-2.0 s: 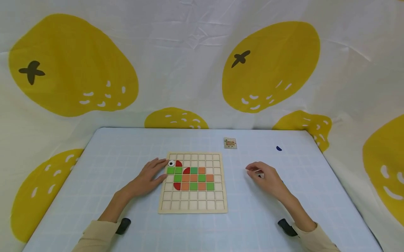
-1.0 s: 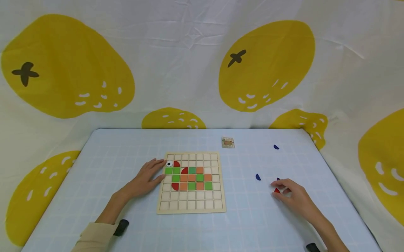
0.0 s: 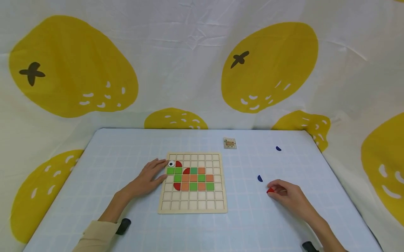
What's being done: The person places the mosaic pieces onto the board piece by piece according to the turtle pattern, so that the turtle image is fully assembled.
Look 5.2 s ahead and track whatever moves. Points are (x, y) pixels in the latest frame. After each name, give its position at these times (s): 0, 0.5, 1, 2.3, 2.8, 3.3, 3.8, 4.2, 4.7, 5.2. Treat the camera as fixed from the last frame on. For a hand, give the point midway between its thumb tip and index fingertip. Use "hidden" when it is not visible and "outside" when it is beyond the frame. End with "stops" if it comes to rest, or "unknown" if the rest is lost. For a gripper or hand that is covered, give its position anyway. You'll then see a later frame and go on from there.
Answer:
red quarter-circle tile: (271, 190) (258, 180) (246, 173) (213, 167) (209, 169) stops
right hand: (269, 193) (257, 184) (245, 176) (212, 168) (207, 171) (207, 171) (211, 170) (227, 169) (245, 172) (257, 179)

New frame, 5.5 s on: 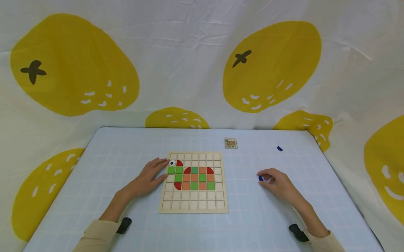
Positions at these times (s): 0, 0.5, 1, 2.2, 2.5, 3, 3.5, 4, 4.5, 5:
blue semicircle tile: (261, 178) (260, 177) (255, 176) (225, 170) (218, 173) (217, 177) stops
right hand: (260, 181) (259, 181) (256, 178) (225, 172) (219, 176) (217, 179) (217, 178) (231, 174) (249, 174) (267, 177)

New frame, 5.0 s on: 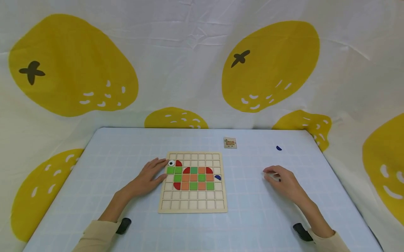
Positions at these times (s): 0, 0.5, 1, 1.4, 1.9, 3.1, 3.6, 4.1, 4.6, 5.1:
blue semicircle tile: (280, 180) (280, 180) (281, 181) (280, 181) (280, 179) (258, 171) (244, 168) (229, 167) (213, 171) (198, 179)
right hand: (266, 176) (277, 183) (282, 185) (281, 185) (281, 183) (259, 174) (245, 171) (229, 170) (213, 174) (197, 184)

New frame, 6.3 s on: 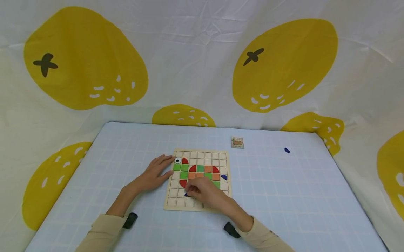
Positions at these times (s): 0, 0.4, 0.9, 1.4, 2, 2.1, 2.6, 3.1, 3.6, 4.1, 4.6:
right hand: (185, 196) (186, 197) (187, 197) (199, 186) (221, 173) (224, 172) (242, 164) (257, 158) (271, 152) (280, 146) (283, 149)

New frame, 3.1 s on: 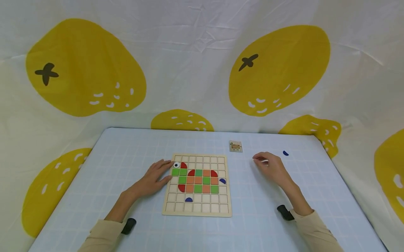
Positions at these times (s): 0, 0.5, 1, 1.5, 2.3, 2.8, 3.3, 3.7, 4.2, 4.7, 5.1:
blue semicircle tile: (285, 153) (285, 153) (285, 153) (285, 153) (284, 152) (283, 153) (278, 155) (272, 155) (260, 158) (248, 163) (235, 169)
right hand: (255, 161) (269, 155) (278, 150) (281, 152) (283, 153) (285, 153) (280, 154) (273, 156) (261, 160) (248, 165) (235, 171)

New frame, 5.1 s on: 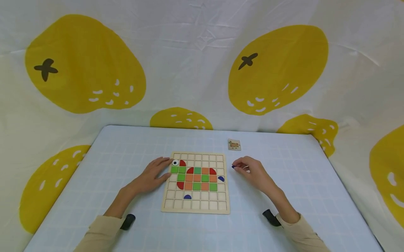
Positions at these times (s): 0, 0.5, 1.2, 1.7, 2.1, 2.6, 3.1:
blue semicircle tile: (234, 167) (218, 176) (205, 191) (203, 197) stops
right hand: (234, 169) (218, 179) (204, 194) (201, 200) (202, 200) (204, 197) (222, 181)

